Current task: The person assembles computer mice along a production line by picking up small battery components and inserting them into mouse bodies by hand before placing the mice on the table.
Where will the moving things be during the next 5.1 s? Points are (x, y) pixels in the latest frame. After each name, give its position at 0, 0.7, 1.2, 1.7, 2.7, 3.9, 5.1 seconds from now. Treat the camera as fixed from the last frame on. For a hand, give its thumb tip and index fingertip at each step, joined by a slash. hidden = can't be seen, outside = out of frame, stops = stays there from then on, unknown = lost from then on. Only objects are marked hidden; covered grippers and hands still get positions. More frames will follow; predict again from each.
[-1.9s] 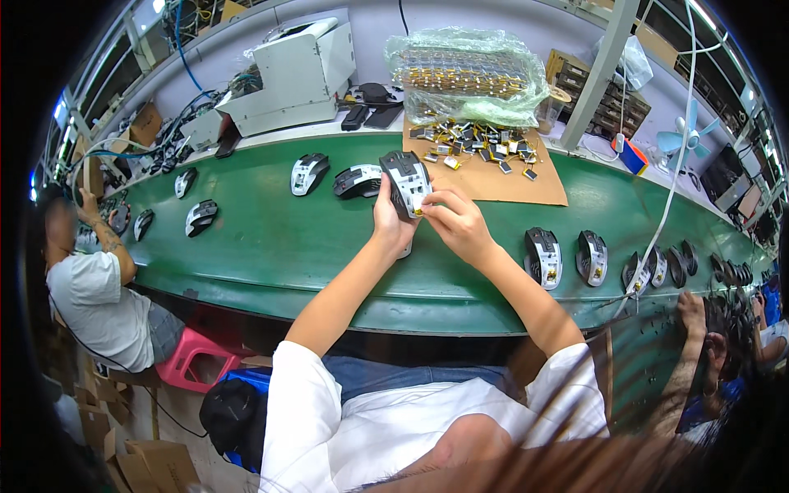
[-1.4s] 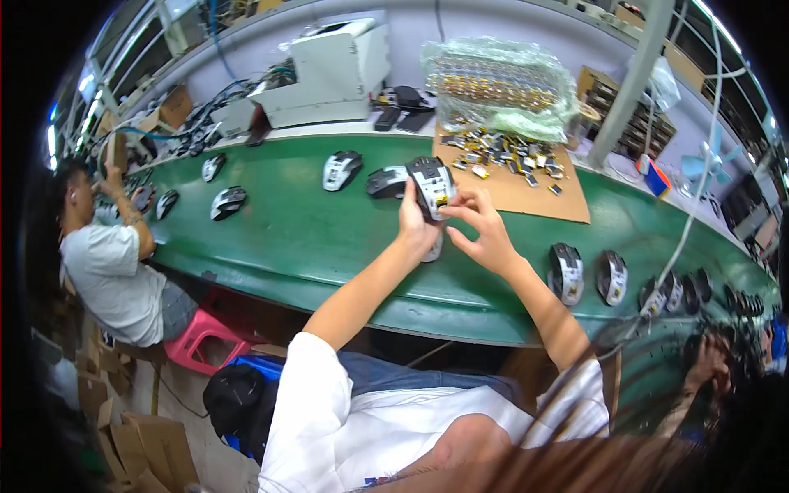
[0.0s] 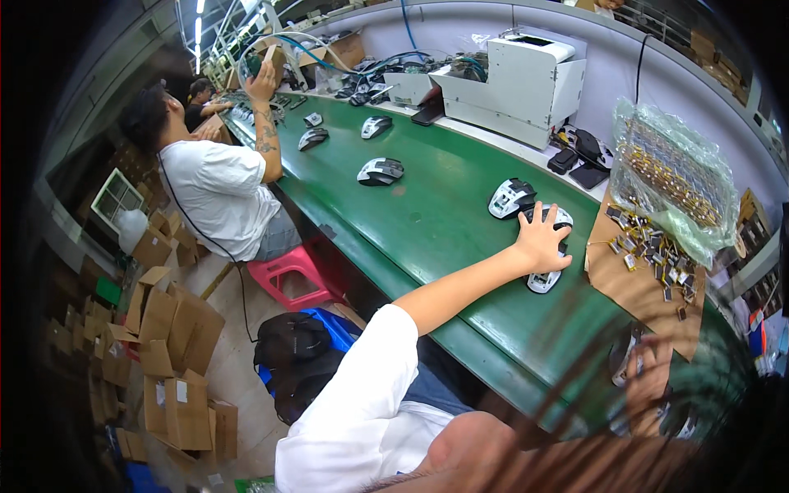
black and white mouse body: (625, 357) hidden hidden (657, 382) stops
black and white mouse body: (544, 276) (544, 276) (545, 244) (588, 273) (604, 278) (601, 285) (596, 275)
black and white mouse body: (547, 222) (532, 230) (552, 232) stops
small silver and yellow battery: hidden hidden hidden (643, 284) (614, 325) hidden hidden
left hand: (572, 263)/(572, 231) (568, 269)/(558, 231) (559, 259)/(533, 230) (588, 289)/(577, 246) (589, 240)/(614, 255) (593, 257)/(610, 265) (584, 244)/(598, 254)
right hand: (639, 356)/(642, 353) (612, 261)/(614, 248) (635, 232)/(639, 231) (653, 257)/(650, 255) (628, 302)/(631, 299) (590, 314)/(593, 310) (571, 300)/(574, 296)

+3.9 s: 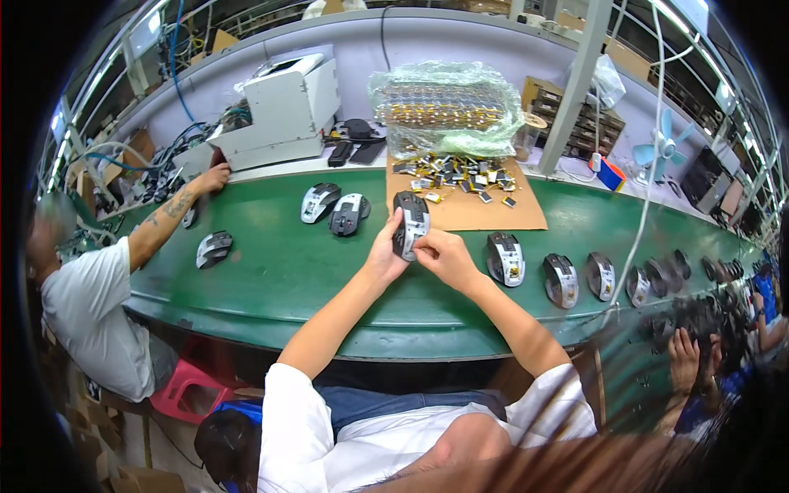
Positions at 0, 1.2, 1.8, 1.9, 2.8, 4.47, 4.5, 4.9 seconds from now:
black and white mouse body: (411, 224) (394, 219) (382, 218) (383, 217) (391, 218) (402, 223) (402, 223) (414, 226)
left hand: (396, 210)/(415, 207) (380, 205)/(397, 205) (368, 206)/(388, 204) (370, 206)/(390, 203) (372, 208)/(407, 216) (382, 210)/(398, 204) (382, 211)/(401, 205) (390, 213)/(415, 213)
right hand: (420, 252)/(421, 247) (400, 253)/(400, 248) (394, 253)/(390, 242) (395, 250)/(393, 241) (406, 242)/(397, 244) (430, 230)/(428, 222) (426, 234)/(424, 226) (427, 244)/(422, 238)

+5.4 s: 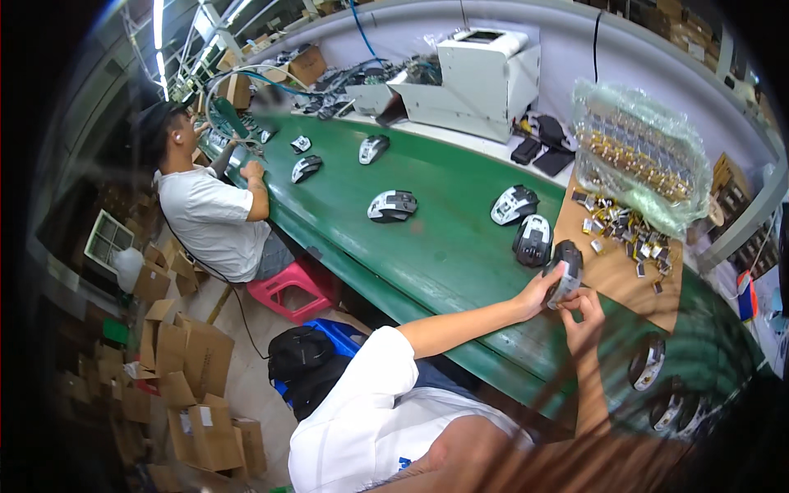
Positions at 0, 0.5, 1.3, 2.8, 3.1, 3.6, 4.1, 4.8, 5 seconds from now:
black and white mouse body: (563, 274) (566, 277) (554, 269) (594, 348) stops
black and white mouse body: (533, 240) (533, 240) (533, 240) (533, 240) (530, 245) (493, 231) (499, 232) (563, 233) (552, 238)
black and white mouse body: (514, 205) (514, 205) (514, 205) (528, 205) (520, 208) (423, 207) (435, 220) stops
small silver and yellow battery: hidden hidden (551, 280) (579, 351) stops
left hand: (559, 261)/(574, 273) (568, 271)/(576, 271) (532, 243)/(562, 253) (533, 229)/(532, 209) (510, 226)/(519, 205) (429, 220)/(425, 200) (509, 228)/(481, 211) (543, 216)/(559, 222) (530, 215)/(554, 225)
right hand: (565, 308)/(570, 306) (568, 308)/(574, 304) (549, 309)/(550, 289) (556, 200)/(556, 183) (526, 258)/(543, 230) (549, 235)/(557, 224) (605, 244)/(606, 245) (616, 247)/(618, 238) (612, 251)/(614, 243)

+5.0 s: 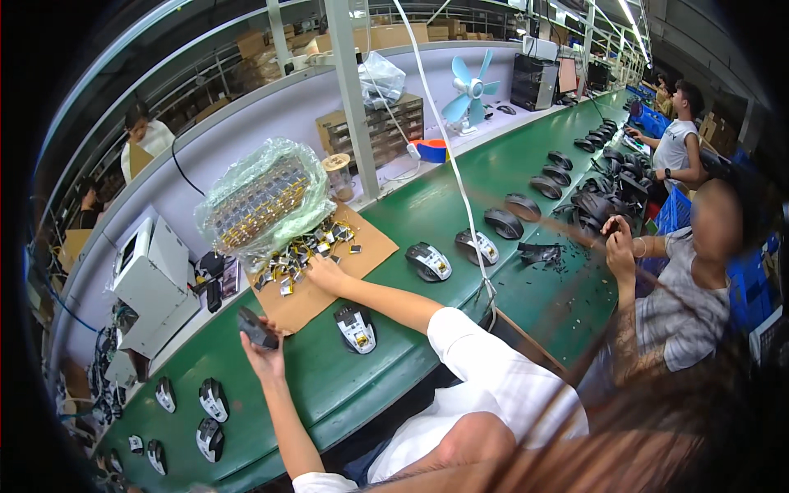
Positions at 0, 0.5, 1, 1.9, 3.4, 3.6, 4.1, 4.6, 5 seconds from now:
black and white mouse body: (258, 329) (252, 337) (261, 339) (265, 335) (279, 337) (280, 339) (275, 336) (286, 338) (279, 336)
small silver and yellow battery: hidden hidden hidden hidden hidden (311, 326) (320, 334) (323, 313) hidden
left hand: (241, 334)/(258, 320) (237, 339)/(256, 328) (243, 343)/(261, 333) (255, 332)/(272, 323) (263, 339)/(277, 321) (265, 339)/(277, 323) (256, 344)/(276, 322) (267, 338)/(282, 318) (269, 340)/(278, 321)
right hand: (311, 275)/(307, 270) (301, 286)/(301, 279) (314, 274)/(316, 273) (290, 261)/(290, 259) (294, 337)/(286, 331) (298, 332)/(294, 321) (305, 316)/(306, 313) (305, 301)/(308, 292) (299, 347)/(292, 341)

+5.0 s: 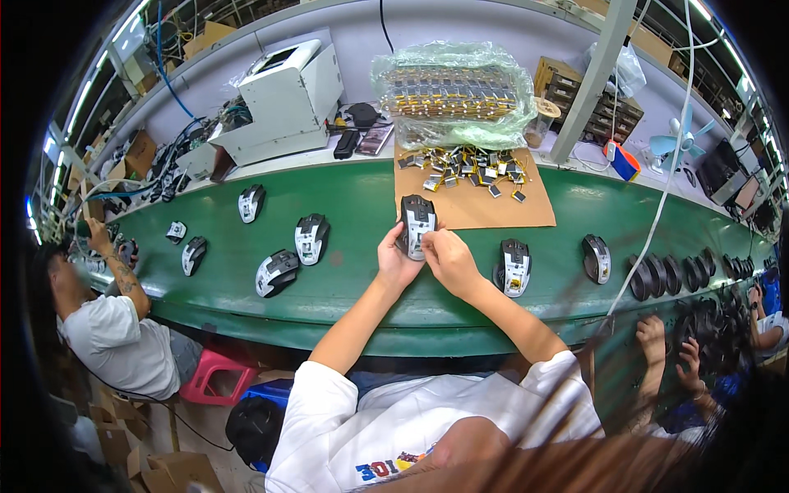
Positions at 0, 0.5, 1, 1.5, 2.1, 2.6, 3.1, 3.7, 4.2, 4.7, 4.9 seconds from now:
black and white mouse body: (417, 226) (413, 228) (410, 226) (398, 220) (402, 227) (402, 225) (420, 234) (407, 224) (414, 225) (376, 275) (368, 290)
small silver and yellow battery: hidden hidden hidden hidden (418, 241) (404, 242) (423, 251) hidden hidden (379, 323) hidden
left hand: (399, 221)/(421, 209) (396, 221)/(419, 211) (389, 220)/(415, 210) (379, 214)/(401, 201) (383, 222)/(405, 208) (387, 220)/(409, 207) (405, 227)/(426, 220) (389, 216)/(410, 208) (399, 216)/(414, 211) (352, 268)/(360, 259) (345, 283)/(353, 274)
right hand: (428, 248)/(428, 240) (423, 256)/(422, 252) (416, 260)/(421, 260) (420, 260)/(421, 248) (424, 248)/(421, 236) (420, 254)/(414, 244) (429, 252)/(434, 250) (419, 260)/(413, 245) (424, 259)/(428, 252) (397, 325)/(382, 315) (392, 346)/(376, 336)

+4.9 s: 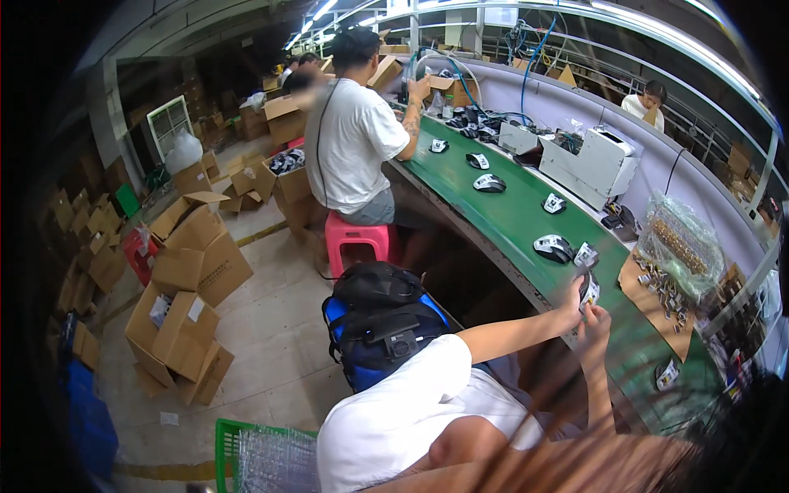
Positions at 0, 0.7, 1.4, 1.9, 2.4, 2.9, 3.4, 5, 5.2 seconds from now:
black and white mouse body: (588, 290) (606, 295) (649, 367) (652, 381) stops
black and white mouse body: (586, 256) (586, 256) (591, 255) (598, 264) (599, 255) (610, 268) (618, 275) (610, 262) (610, 262)
small silver and yellow battery: hidden hidden hidden hidden hidden (653, 317) (642, 301) hidden (622, 281)
left hand: (580, 275)/(585, 276) (600, 283)/(612, 293) (598, 269)/(596, 257) (600, 270)/(593, 249) (606, 261)/(599, 242) (613, 254)/(620, 264) (618, 261)/(628, 270) (611, 251)/(623, 258) (609, 249)/(621, 255)
right hand: (584, 323)/(587, 305) (602, 318)/(606, 312) (645, 369)/(653, 367) (686, 329)/(686, 335) (677, 323)/(684, 325) (663, 299)/(663, 299) (638, 295)/(637, 296) (607, 288)/(616, 280) (614, 292)/(623, 284)

